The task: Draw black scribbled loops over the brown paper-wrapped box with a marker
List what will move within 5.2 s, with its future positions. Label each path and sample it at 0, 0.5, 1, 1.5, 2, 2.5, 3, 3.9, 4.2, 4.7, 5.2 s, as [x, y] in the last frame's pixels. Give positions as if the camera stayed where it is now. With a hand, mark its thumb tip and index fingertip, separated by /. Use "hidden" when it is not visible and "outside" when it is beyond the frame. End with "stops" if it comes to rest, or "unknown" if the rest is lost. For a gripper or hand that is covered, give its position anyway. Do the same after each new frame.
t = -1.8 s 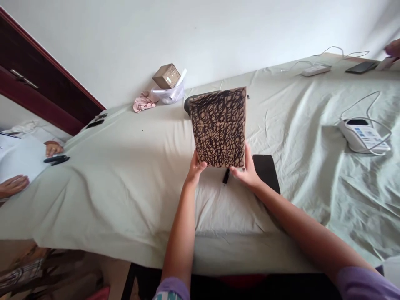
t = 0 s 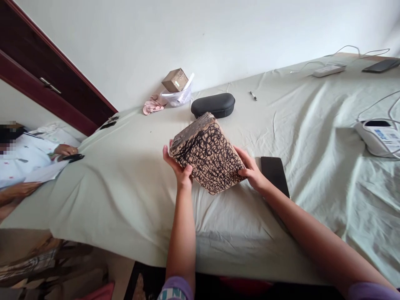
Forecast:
brown paper-wrapped box with black scribbles: [208, 153] [205, 156] [212, 159] [209, 153] [203, 156] [205, 158] [207, 159] [208, 170] [206, 169] [208, 165] [207, 163]
black marker: [232, 177] [232, 177] [232, 177] [232, 177] [239, 167] [243, 153] [250, 168] [196, 148] [197, 140] [216, 125] [276, 135]
black marker cap: hidden hidden hidden hidden hidden [235, 150] [236, 165] stops
left hand: [191, 165]/[170, 146] [187, 162]/[176, 154] unknown
right hand: [236, 170]/[231, 147] [233, 174]/[227, 149] [237, 164]/[223, 157] [238, 157]/[225, 146] [240, 169]/[234, 170] [240, 154]/[239, 156] [251, 171]/[236, 155] [186, 141]/[187, 143] [190, 136]/[196, 141] [205, 120]/[215, 130] [255, 126]/[261, 125]

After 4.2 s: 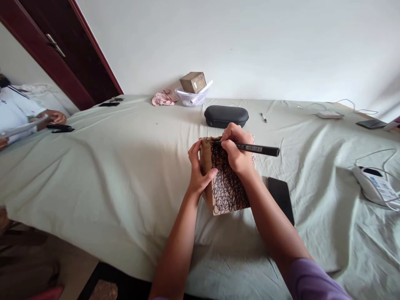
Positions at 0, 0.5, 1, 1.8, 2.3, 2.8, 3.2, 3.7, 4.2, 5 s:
brown paper-wrapped box with black scribbles: [226, 178] [227, 174] [224, 172] [217, 166] [216, 165] [218, 165] [217, 165] [219, 165] [221, 169] [222, 173]
black marker: [249, 148] [268, 137] [318, 162] [261, 186] [256, 186] [246, 182] [269, 174] [263, 184] [257, 193] [258, 193]
black marker cap: [248, 180] [248, 180] [248, 180] [248, 180] [248, 180] [243, 181] [272, 167] hidden hidden hidden
left hand: [218, 169]/[201, 141] [215, 169]/[199, 142] [209, 167]/[195, 142] [200, 167]/[196, 148] [201, 167]/[193, 145] [203, 167]/[194, 145] [203, 167]/[194, 145] [203, 167]/[196, 145] [202, 170]/[200, 150] [204, 188]/[202, 164]
right hand: [222, 140]/[227, 147] [240, 128]/[248, 141] [288, 148]/[292, 148] [262, 189]/[256, 180] [259, 190]/[250, 182] [242, 184]/[241, 180] [259, 174]/[259, 175] [258, 173]/[264, 187] [248, 192]/[254, 196] [262, 190]/[258, 185]

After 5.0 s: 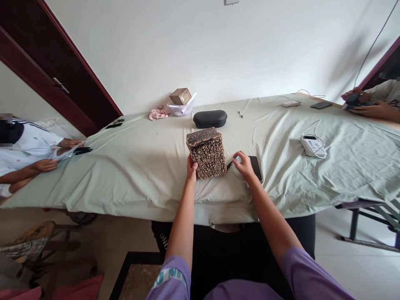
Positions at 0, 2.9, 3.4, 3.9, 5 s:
brown paper-wrapped box with black scribbles: [207, 154] [219, 163] [218, 163] [211, 159] [218, 162]
black marker: [232, 163] [241, 156] stops
black smartphone: [254, 168] [263, 162] [258, 172] [264, 179] [264, 179]
left hand: [196, 163]/[194, 152] [207, 172]/[204, 161] [207, 172]/[203, 162] [206, 178]/[203, 167] unknown
right hand: [235, 161]/[233, 159] [267, 152]/[259, 155] [256, 165]/[255, 169] [233, 182]/[239, 150] [218, 180]/[242, 139]

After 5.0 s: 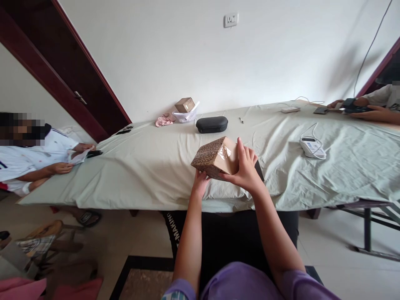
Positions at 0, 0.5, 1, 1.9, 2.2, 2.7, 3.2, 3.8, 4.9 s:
brown paper-wrapped box with black scribbles: [216, 157] [217, 160] [218, 160] [217, 149] [215, 150] [216, 156] [221, 153] [222, 148] [226, 162]
right hand: [216, 174]/[237, 136] [226, 161]/[249, 138] [241, 155]/[229, 164] [239, 159]/[229, 158] [236, 164]/[232, 164] [231, 176]/[225, 168] [235, 168]/[229, 168] [237, 166]/[231, 164] [232, 181]/[232, 178]

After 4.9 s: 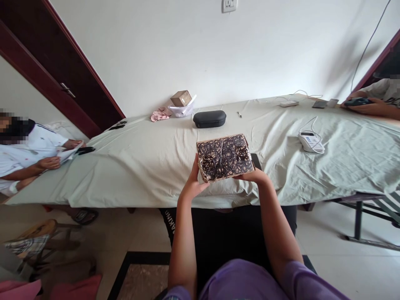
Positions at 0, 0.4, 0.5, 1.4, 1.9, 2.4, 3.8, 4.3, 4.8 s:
brown paper-wrapped box with black scribbles: [225, 157] [223, 156] [222, 158] [212, 161] [203, 164] [205, 164] [213, 164] stops
black marker: [238, 151] [238, 151] [238, 151] [238, 151] [238, 151] [230, 158] hidden [195, 173] [217, 156]
black marker cap: hidden hidden hidden [237, 148] [237, 148] [229, 155] hidden hidden hidden
right hand: [232, 177]/[231, 174] [231, 177]/[230, 172] [229, 178]/[229, 172] [228, 175]/[221, 159] [239, 165]/[230, 154] [230, 158]/[228, 155] unknown

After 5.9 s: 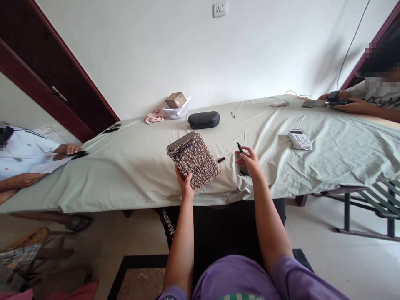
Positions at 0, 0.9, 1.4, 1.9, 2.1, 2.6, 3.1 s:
black marker: [242, 152] [229, 161] [231, 160] [231, 157] [232, 160] [230, 163] [231, 167]
black marker cap: [221, 159] [221, 159] [226, 153] [230, 146] [234, 147] [228, 153] hidden
right hand: [241, 153]/[239, 147] [234, 163]/[229, 158] [216, 165]/[214, 163] [231, 151]/[228, 153] [232, 151]/[231, 154] [232, 149]/[229, 156] [230, 150]/[230, 159]

